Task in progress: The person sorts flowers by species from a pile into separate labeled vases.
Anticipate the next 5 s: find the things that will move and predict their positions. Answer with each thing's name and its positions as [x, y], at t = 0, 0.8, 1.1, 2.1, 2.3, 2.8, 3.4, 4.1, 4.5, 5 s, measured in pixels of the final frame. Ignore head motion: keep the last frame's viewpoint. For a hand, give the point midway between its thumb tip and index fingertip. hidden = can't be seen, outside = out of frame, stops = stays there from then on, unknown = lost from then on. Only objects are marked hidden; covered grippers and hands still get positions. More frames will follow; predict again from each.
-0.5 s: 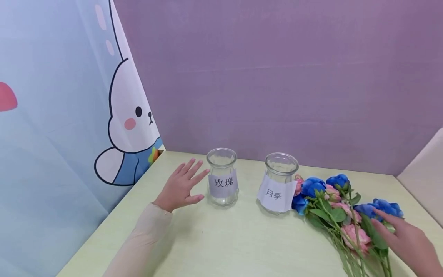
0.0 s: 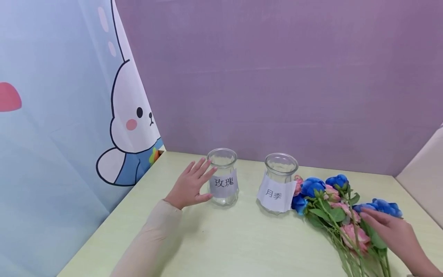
blue rose with light green leaves: [313, 189] [313, 189] [313, 189] [313, 188] [313, 189] [312, 188] [313, 183] [323, 164] [340, 155] [358, 162]
left hand: [213, 180] [213, 166] [215, 168] stops
right hand: [361, 210] [340, 211] [336, 210] [320, 208] [319, 207] [316, 204] [319, 199] [323, 178] [337, 167] [345, 172]

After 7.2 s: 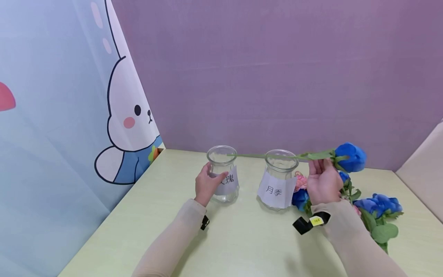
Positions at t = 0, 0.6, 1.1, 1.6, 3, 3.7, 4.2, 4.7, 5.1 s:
blue rose with light green leaves: hidden [344, 138] [328, 121] [297, 117] [267, 134] [258, 139] stops

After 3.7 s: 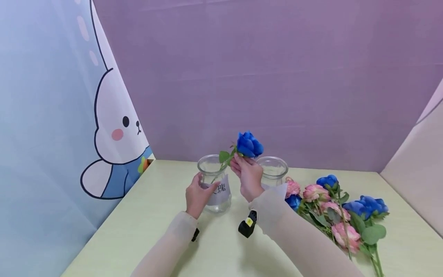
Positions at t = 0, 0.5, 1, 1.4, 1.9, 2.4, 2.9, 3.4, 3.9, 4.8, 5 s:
dark blue short-stemmed rose: [293, 202] [293, 202] [293, 202] [293, 202] [293, 202] [293, 202] [293, 202] [295, 204] [296, 198] [315, 172] [320, 171]
right hand: [234, 155] [235, 181] [275, 204] [301, 204] [309, 204] [307, 206] [306, 213] [301, 216] [302, 210] [308, 185] [309, 184]

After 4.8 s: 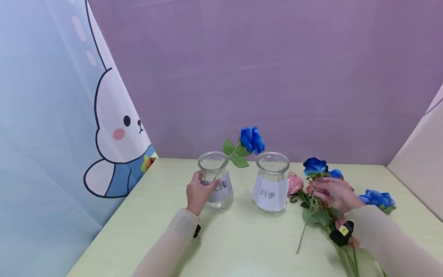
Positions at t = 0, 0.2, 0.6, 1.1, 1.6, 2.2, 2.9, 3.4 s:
dark blue short-stemmed rose: [315, 168] [320, 167] [328, 175] [315, 172] [312, 156] [300, 140] [268, 123] [250, 126]
right hand: [311, 181] [312, 180] [312, 182] [298, 178] [294, 162] [281, 146] [252, 135] [241, 137]

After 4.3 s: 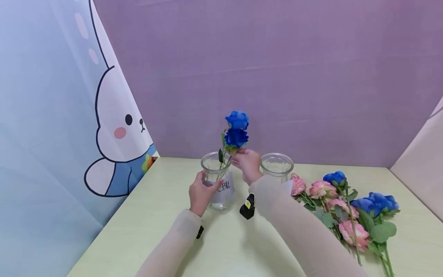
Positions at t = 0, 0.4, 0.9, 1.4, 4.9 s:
large blue long-stemmed rose: [335, 179] [335, 179] [335, 179] [335, 179] [338, 162]

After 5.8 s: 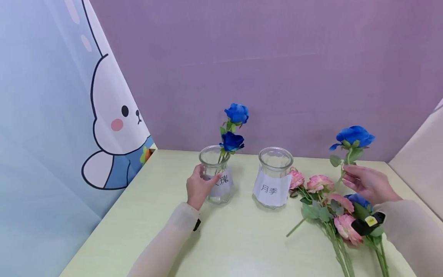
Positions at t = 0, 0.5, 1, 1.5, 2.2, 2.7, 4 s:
large blue long-stemmed rose: [354, 138] [360, 137] [346, 132] [341, 138] [347, 119] [338, 102] [271, 94]
right hand: [344, 166] [341, 164] [323, 161] [309, 160] [305, 137] [296, 125] [251, 127]

